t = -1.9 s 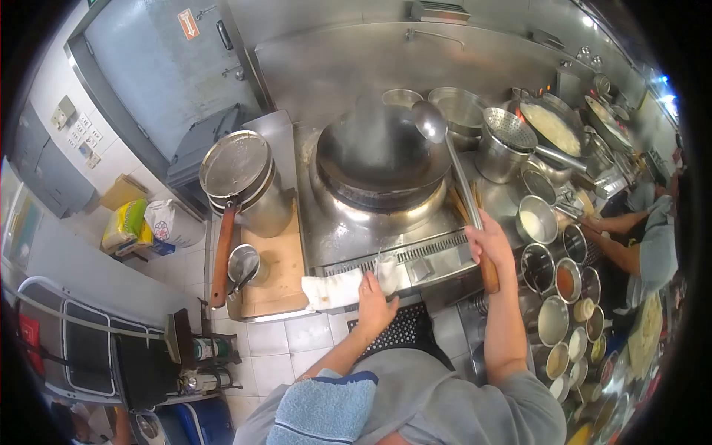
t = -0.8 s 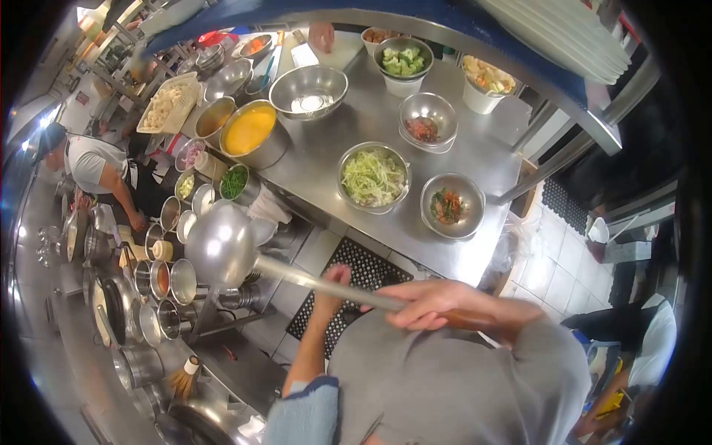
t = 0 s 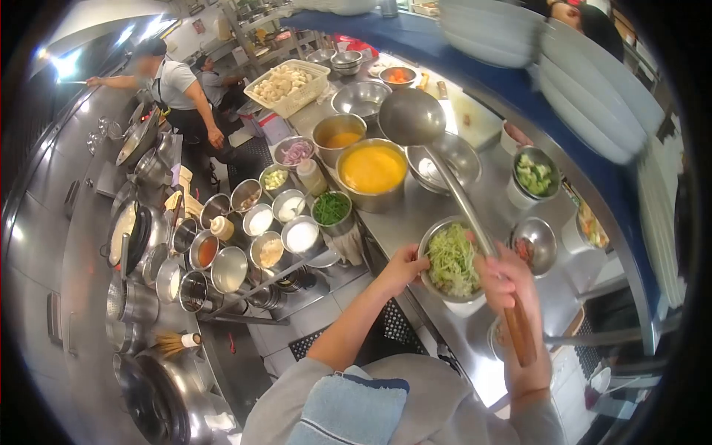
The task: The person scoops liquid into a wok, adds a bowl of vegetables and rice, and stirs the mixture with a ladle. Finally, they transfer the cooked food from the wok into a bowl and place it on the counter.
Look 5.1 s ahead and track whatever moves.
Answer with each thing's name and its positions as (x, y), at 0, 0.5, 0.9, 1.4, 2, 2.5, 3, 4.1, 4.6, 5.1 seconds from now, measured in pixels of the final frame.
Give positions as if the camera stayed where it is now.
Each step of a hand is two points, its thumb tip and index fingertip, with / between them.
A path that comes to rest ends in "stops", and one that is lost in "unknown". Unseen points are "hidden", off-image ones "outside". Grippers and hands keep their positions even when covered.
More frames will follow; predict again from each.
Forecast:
long steel ladle with wooden handle: (462, 200) (370, 142) (363, 143) (354, 136) (353, 134) (361, 134) (364, 114) (373, 104) (215, 297) (134, 363)
steel bowl for vegetables and rice: (455, 259) (304, 179) (302, 167) (297, 157) (287, 163) (277, 150) (265, 121) (304, 118) (166, 335) outside
left hand: (429, 263)/(434, 256) (300, 239)/(307, 230) (291, 224)/(297, 215) (289, 215)/(293, 206) (281, 223)/(285, 213) (272, 215)/(275, 206) (260, 187)/(262, 179) (327, 151)/(330, 144) (214, 314)/(212, 304) outside/(192, 442)
right hand: (492, 259)/(476, 237) (370, 152)/(368, 151) (355, 142)/(360, 144) (346, 127)/(351, 132) (358, 126)/(358, 130) (371, 128)/(361, 132) (374, 116)/(371, 118) (429, 118)/(406, 117) (236, 313)/(228, 313) (118, 373)/(123, 385)

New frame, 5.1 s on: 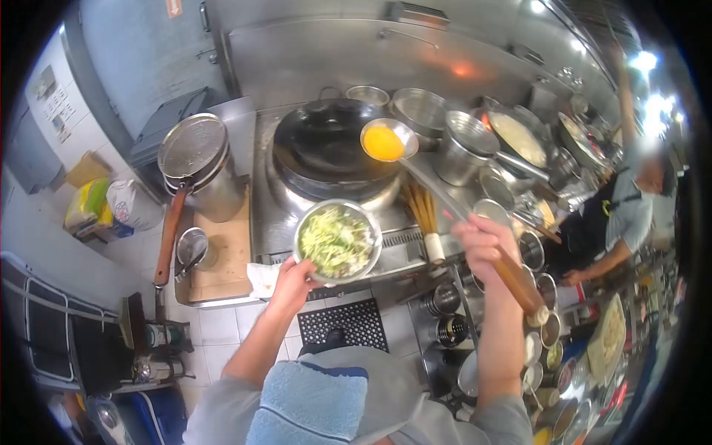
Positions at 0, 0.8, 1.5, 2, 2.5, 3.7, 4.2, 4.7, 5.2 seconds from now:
long steel ladle with wooden handle: (451, 206) (383, 165) (375, 163) (381, 166) (387, 166) (387, 166) (387, 166) (375, 159) (391, 165)
steel bowl for vegetables and rice: (337, 241) (282, 287) (266, 248) (267, 249) (270, 258) (275, 267) (264, 265) (282, 239) (273, 251)
left hand: (312, 265)/(316, 253) (293, 325)/(280, 312) (266, 284)/(261, 271) (264, 279)/(260, 267) (274, 290)/(268, 281) (286, 302)/(272, 288) (272, 302)/(261, 287) (276, 270)/(273, 257) (274, 286)/(267, 273)
right hand: (475, 217)/(450, 211) (405, 180)/(395, 169) (398, 188)/(397, 192) (412, 195)/(401, 190) (413, 284)/(412, 283) (404, 285)/(403, 285) (429, 231)/(422, 228) (395, 184)/(393, 184) (401, 204)/(402, 203)

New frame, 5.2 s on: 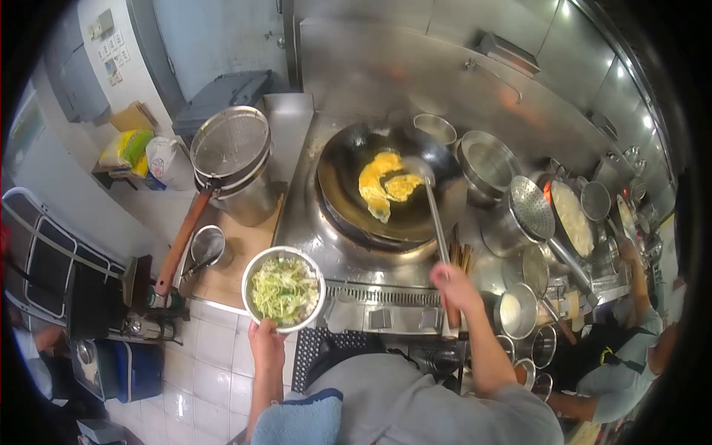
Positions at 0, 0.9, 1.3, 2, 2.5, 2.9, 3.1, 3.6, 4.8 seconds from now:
long steel ladle with wooden handle: (437, 228) (424, 219) (422, 224) (430, 245) (438, 224) (446, 260) (447, 234) (435, 267) (459, 232)
steel bowl for vegetables and rice: (284, 289) (303, 291) (303, 295) (301, 287) (307, 290) (290, 293) (297, 249) (400, 168) (361, 135)
left hand: (274, 326)/(271, 309) (291, 328)/(288, 309) (292, 331)/(288, 313) (293, 329)/(287, 307) (295, 327)/(290, 305) (282, 327)/(275, 306) (277, 284)/(276, 263) (382, 171)/(386, 170) (337, 143)/(338, 138)
right hand: (432, 281)/(434, 280) (446, 275)/(445, 272) (442, 270)/(440, 271) (455, 296)/(448, 292) (446, 265)/(442, 261) (472, 296)/(469, 295) (453, 276)/(451, 274) (430, 323)/(451, 296) (479, 300)/(483, 271)

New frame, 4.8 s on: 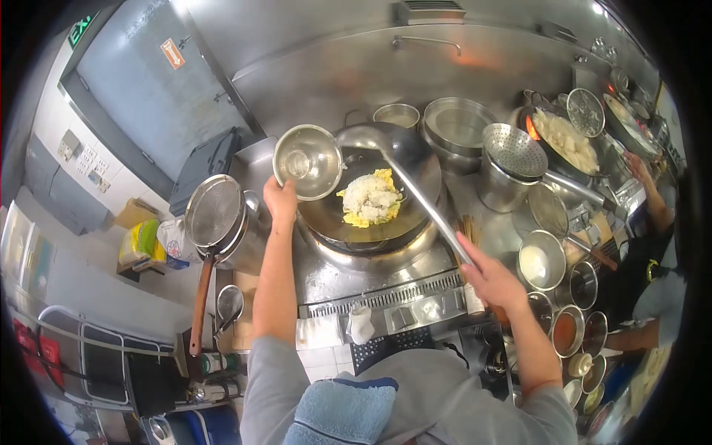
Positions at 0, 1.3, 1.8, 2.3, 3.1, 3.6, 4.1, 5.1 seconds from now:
long steel ladle with wooden handle: (432, 211) (399, 251) (423, 223) (432, 251) (410, 214) (438, 243) (433, 256) (374, 161)
steel bowl for vegetables and rice: (308, 162) outside outside hidden hidden hidden hidden hidden
large black wok: (370, 187) (370, 187) (370, 187) (370, 187) (370, 187) (371, 214) (368, 199) (365, 189)
small folded white cloth: (359, 324) (359, 324) (359, 324) (359, 324) (358, 275) (375, 296) (358, 264) (356, 246)
left hand: (290, 179)/(290, 174) outside (246, 423)/(249, 422) (345, 355)/(330, 339) (337, 267)/(362, 261) (380, 274)/(381, 267) (362, 261)/(366, 260) (359, 239)/(364, 240)
right hand: (468, 274)/(464, 242) (433, 284)/(425, 257) (461, 252)/(449, 232) (464, 286)/(451, 252) (440, 249)/(429, 221) (472, 280)/(456, 242) (474, 311)/(459, 290) (383, 120)/(393, 125)

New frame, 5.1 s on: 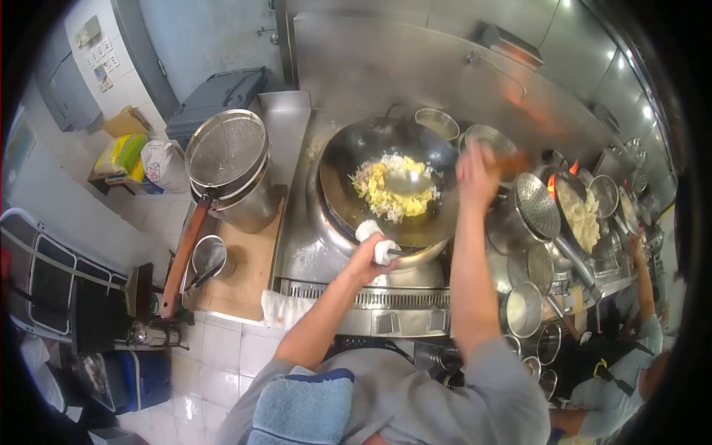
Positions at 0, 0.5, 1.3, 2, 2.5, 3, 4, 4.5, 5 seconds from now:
long steel ladle with wooden handle: (451, 174) (447, 160) (450, 142) (453, 143) (454, 141) (490, 162) (463, 133) (459, 139) (468, 193)
large black wok: (392, 184) (391, 185) (380, 207) (392, 182) (381, 190) (388, 196) (391, 181) (376, 204) (383, 188)
small folded white cloth: (376, 241) (383, 244) (380, 292) (376, 241) (378, 270) (374, 267) (374, 240) (375, 292) (381, 252)
left hand: (383, 236)/(387, 239) (391, 244)/(392, 242) (389, 283)/(390, 279) (382, 234)/(387, 238) (383, 264)/(384, 259) (384, 258)/(389, 257) (382, 237)/(384, 239) (387, 274)/(386, 266) (385, 252)/(390, 254)
right hand: (480, 141)/(483, 149) (457, 105)/(463, 117) (474, 81)/(471, 96) (474, 89)/(483, 100) (470, 96)/(471, 107) (484, 128)/(479, 144) (470, 92)/(476, 105) (478, 91)/(486, 102) (471, 140)/(471, 157)

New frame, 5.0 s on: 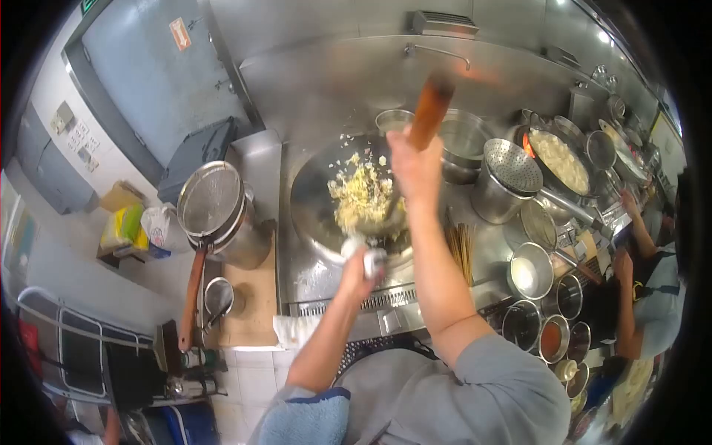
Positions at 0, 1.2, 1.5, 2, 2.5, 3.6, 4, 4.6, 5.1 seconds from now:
long steel ladle with wooden handle: (404, 172) (371, 145) (383, 159) (390, 125) (383, 133) (371, 148) (376, 129) (380, 168) (386, 137)
large black wok: (358, 197) (351, 190) (352, 189) (353, 189) (353, 210) (350, 189) stops
small folded white cloth: (364, 254) (357, 244) (356, 244) (356, 244) (370, 279) (355, 243) stops
left hand: (365, 252)/(372, 253) (361, 238)/(365, 240) (361, 237)/(366, 239) (362, 239)/(366, 240) (377, 267)/(374, 259) (362, 240)/(364, 239) stops
right hand: (390, 125)/(396, 141) (363, 86)/(377, 92) (381, 110)/(395, 122) (397, 81)/(411, 93) (391, 86)/(403, 96) (363, 95)/(374, 105) (369, 84)/(383, 93) (392, 124)/(403, 138) (398, 91)/(409, 102)

